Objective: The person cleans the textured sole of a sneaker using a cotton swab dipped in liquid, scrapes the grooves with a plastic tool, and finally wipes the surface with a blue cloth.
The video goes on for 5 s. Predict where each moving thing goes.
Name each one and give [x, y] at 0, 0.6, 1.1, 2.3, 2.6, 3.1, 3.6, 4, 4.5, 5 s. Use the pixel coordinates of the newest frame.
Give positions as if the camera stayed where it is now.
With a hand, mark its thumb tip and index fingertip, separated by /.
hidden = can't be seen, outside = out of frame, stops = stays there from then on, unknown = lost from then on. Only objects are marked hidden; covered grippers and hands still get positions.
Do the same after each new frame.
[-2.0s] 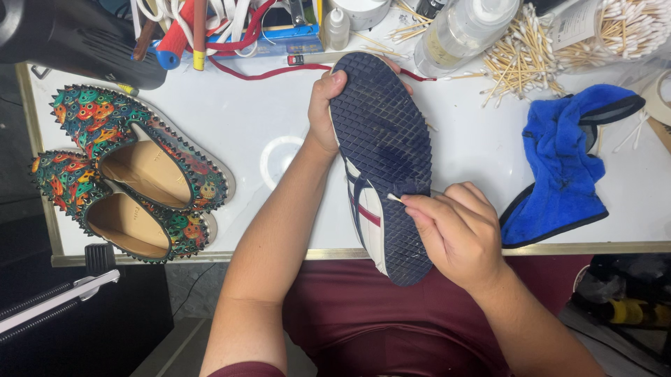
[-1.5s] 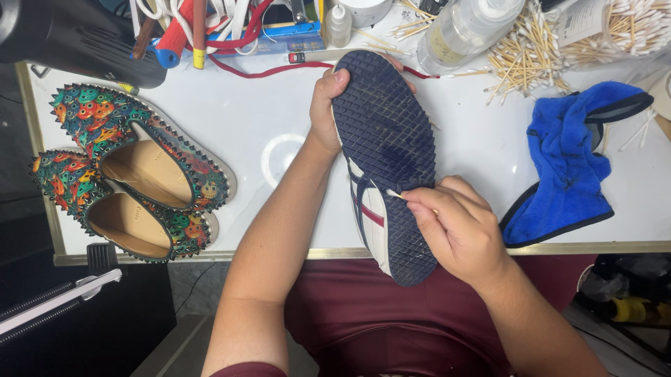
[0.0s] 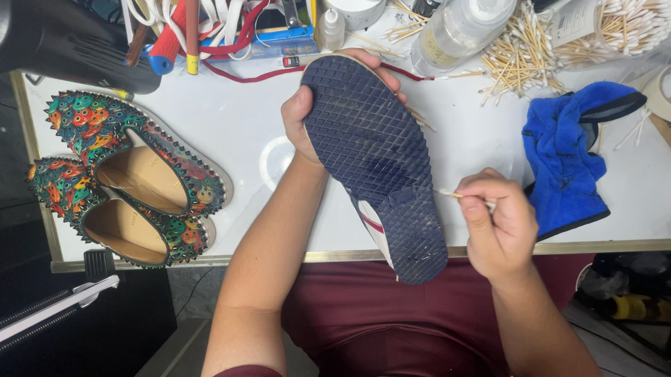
white sneaker with navy sole: [375, 165] [398, 179] [423, 195] [375, 205] [375, 207] [380, 206] [386, 206] [386, 210] stops
wooden cotton swab: [459, 196] [472, 179] [493, 164] hidden hidden hidden hidden hidden hidden hidden
wooden cotton swab: hidden hidden hidden [425, 110] [432, 120] [546, 47] [530, 19] [423, 197] [411, 191] [415, 182]
left hand: [304, 91]/[377, 71] [355, 163]/[386, 56] [395, 191]/[386, 91] [346, 209]/[331, 113] [350, 208]/[341, 111] [345, 206]/[329, 113] [364, 207]/[334, 113] [367, 216]/[345, 117] [365, 217]/[346, 120] [371, 218]/[349, 119]
right hand: [465, 198]/[464, 194] [477, 185]/[477, 179] [493, 169]/[491, 160] [430, 126]/[440, 114] [444, 137]/[452, 134] [556, 52]/[564, 54] [527, 24]/[542, 24] [415, 196]/[443, 196] [400, 192]/[429, 191] [401, 181]/[425, 177]

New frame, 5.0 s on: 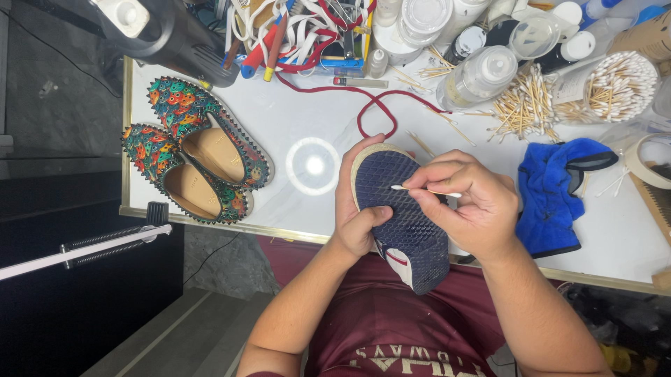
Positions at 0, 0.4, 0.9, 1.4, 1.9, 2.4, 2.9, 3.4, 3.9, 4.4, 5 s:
right hand: [415, 190]/[435, 188] [414, 190]/[432, 185] [415, 191]/[434, 187] [411, 195]/[438, 202] [418, 197]/[449, 205] [412, 194]/[439, 198] [413, 193]/[439, 197] [414, 197]/[439, 199] [415, 195]/[438, 198] [419, 194]/[448, 199] [422, 193]/[449, 201]

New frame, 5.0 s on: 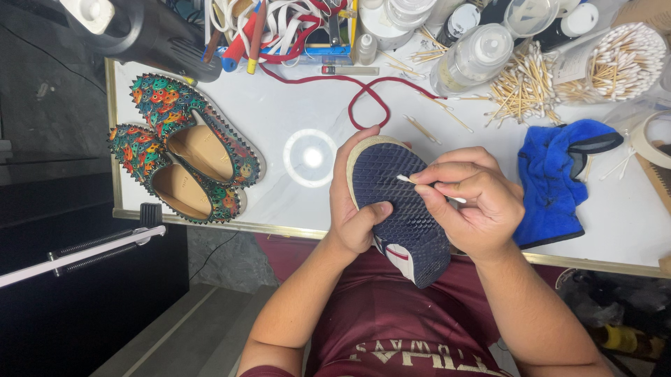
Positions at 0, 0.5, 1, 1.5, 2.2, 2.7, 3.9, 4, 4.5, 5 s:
white sneaker with navy sole: [397, 208] [400, 209] [399, 206] [399, 206] [399, 205] [401, 207] [375, 190] [372, 192] [386, 184] [359, 186]
wooden cotton swab: [431, 188] [435, 195] [437, 193] [447, 195] [446, 192] [434, 200] [430, 190] [425, 194] [427, 190] [407, 192]
left hand: [383, 213]/[374, 128] [388, 210]/[379, 125] [385, 209]/[378, 124] [383, 208]/[376, 125] [382, 208]/[373, 125] [387, 211]/[379, 127] [361, 167]/[388, 100] [373, 159]/[392, 105] [391, 228]/[348, 143] [360, 225]/[362, 142]
right hand: [417, 184]/[445, 193] [425, 187]/[453, 196] [425, 187]/[454, 193] [436, 186]/[464, 194] [434, 189]/[461, 195] [421, 192]/[450, 199] [431, 192]/[437, 189] [426, 194]/[429, 195] [424, 194]/[426, 193] [407, 194]/[408, 189]

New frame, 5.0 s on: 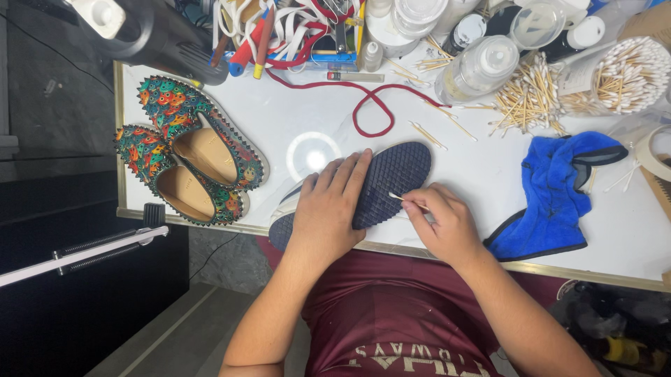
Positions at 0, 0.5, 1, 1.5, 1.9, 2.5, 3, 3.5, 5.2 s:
wooden cotton swab: [409, 201] [480, 162] [496, 158] stops
left hand: [361, 233]/[365, 150] [368, 236]/[369, 150] [356, 237]/[369, 163] [345, 242]/[355, 178] [370, 216]/[366, 169] [398, 202]/[396, 128] [358, 118]/[356, 93] [324, 17]/[333, 5] unknown
right hand: [409, 202]/[410, 197] [465, 182]/[471, 170] outside outside [462, 211]/[472, 198] [664, 197]/outside [480, 207]/[490, 201] [452, 199]/[458, 193] [449, 178]/[451, 174]

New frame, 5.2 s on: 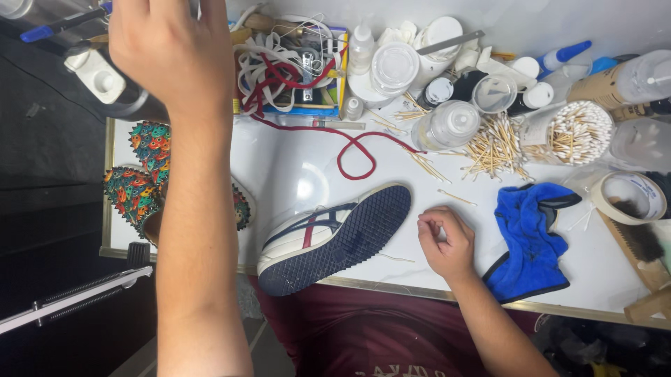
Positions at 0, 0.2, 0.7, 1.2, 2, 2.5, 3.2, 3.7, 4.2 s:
white sneaker with navy sole: [333, 239] [333, 239] [333, 239] [320, 253] [340, 241] [341, 228] stops
small white plastic brush with black bristles: hidden [290, 103] [464, 213] [501, 149] [490, 135] [386, 228] [389, 212] [396, 195] [383, 212]
right hand: [422, 221]/[423, 218] [426, 219]/[431, 216] [475, 227]/[488, 225] [519, 170]/[517, 153] [508, 156]/[506, 141] [401, 235]/[398, 225] [401, 218]/[396, 213] [393, 206]/[394, 204] [391, 215]/[391, 212]

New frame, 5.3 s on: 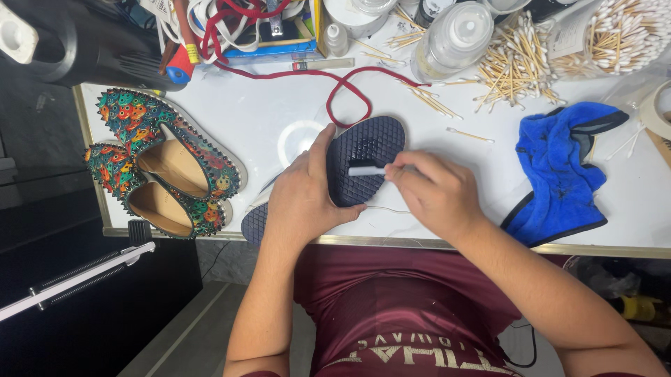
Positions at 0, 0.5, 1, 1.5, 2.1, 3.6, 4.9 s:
small white plastic brush with black bristles: [381, 171] [389, 151] [390, 156] [386, 178] [456, 114] [557, 38] [571, 34]
left hand: [362, 214]/[327, 124] [364, 214]/[328, 126] [363, 214]/[332, 129] [362, 215]/[333, 131] [362, 214]/[333, 130] [488, 44]/[488, 2] [485, 43]/[485, 1]
right hand: [397, 167]/[397, 166] [396, 164]/[397, 160] [393, 167]/[396, 163] [404, 171]/[407, 171] [476, 123]/[484, 118] [570, 55]/[572, 44] [578, 52]/[590, 36]

